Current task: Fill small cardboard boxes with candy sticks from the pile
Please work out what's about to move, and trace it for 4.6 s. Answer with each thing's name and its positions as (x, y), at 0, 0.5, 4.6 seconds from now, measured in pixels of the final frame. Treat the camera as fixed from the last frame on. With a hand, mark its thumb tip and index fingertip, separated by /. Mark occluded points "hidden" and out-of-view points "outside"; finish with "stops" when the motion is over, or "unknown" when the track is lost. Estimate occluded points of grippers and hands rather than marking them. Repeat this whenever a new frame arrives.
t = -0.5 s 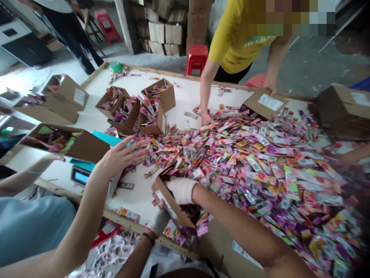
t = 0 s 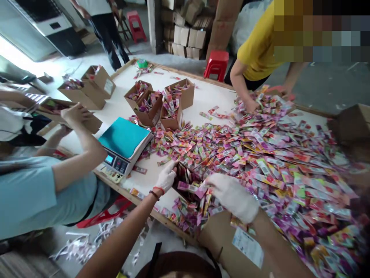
small cardboard box with white label: (186, 189) (197, 202) (174, 214)
small cardboard box with white label: (234, 246) (234, 246) outside
left hand: (176, 169)/(176, 162) (186, 191)/(187, 189) (245, 250)/(235, 232)
right hand: (209, 192)/(204, 188) (192, 197)/(188, 198) outside

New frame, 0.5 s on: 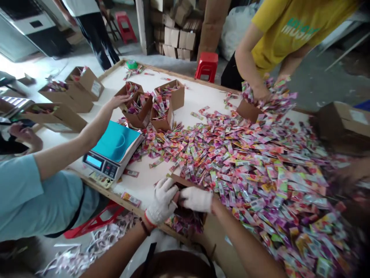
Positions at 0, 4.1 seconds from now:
small cardboard box with white label: (186, 202) (163, 216)
small cardboard box with white label: (225, 247) outside
left hand: (177, 192)/(178, 190) (234, 246)/(225, 229)
right hand: (183, 197)/(180, 198) outside

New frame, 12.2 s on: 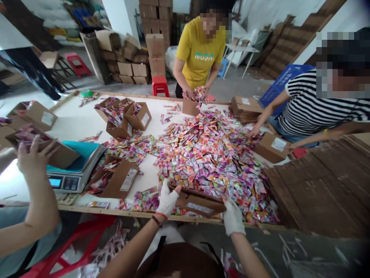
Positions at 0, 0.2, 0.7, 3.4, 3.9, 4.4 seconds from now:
small cardboard box with white label: (198, 202) (199, 201) (195, 211) hidden hidden (168, 194)
left hand: (180, 187)/(175, 182) (185, 197)/(182, 184) (193, 198)/(186, 195) unknown
right hand: (224, 198)/(220, 198) (216, 200)/(213, 196) (211, 197)/(211, 196) unknown

